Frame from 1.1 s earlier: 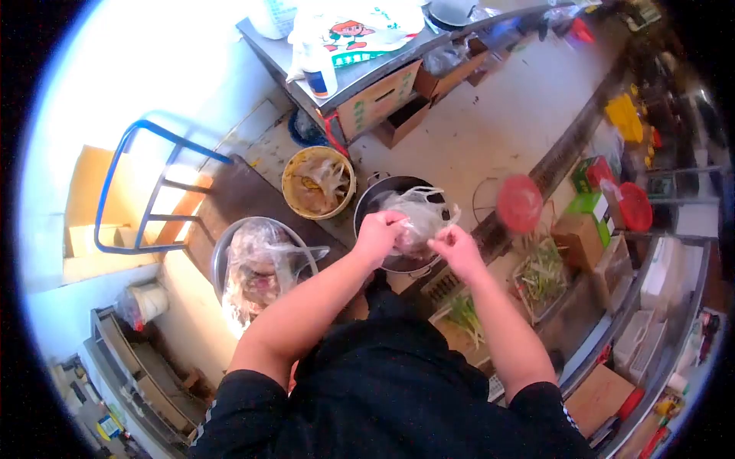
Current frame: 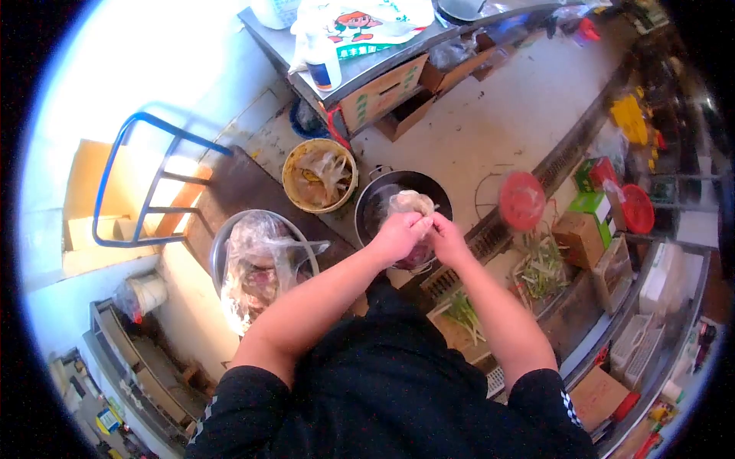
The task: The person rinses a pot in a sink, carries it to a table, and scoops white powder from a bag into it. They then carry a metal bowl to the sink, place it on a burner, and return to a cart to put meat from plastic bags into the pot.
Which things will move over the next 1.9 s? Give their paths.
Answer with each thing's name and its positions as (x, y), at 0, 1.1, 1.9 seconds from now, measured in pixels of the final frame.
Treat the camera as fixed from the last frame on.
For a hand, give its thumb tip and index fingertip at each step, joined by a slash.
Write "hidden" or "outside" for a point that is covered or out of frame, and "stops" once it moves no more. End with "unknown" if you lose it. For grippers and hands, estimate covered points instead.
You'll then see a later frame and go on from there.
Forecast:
clear plastic bag: (410, 207) (411, 188) (296, 170)
left hand: (428, 223)/(423, 233) (365, 244)/(368, 246) (276, 332)/(280, 332)
right hand: (424, 227)/(423, 227) (427, 181)/(419, 180) (306, 169)/(308, 167)

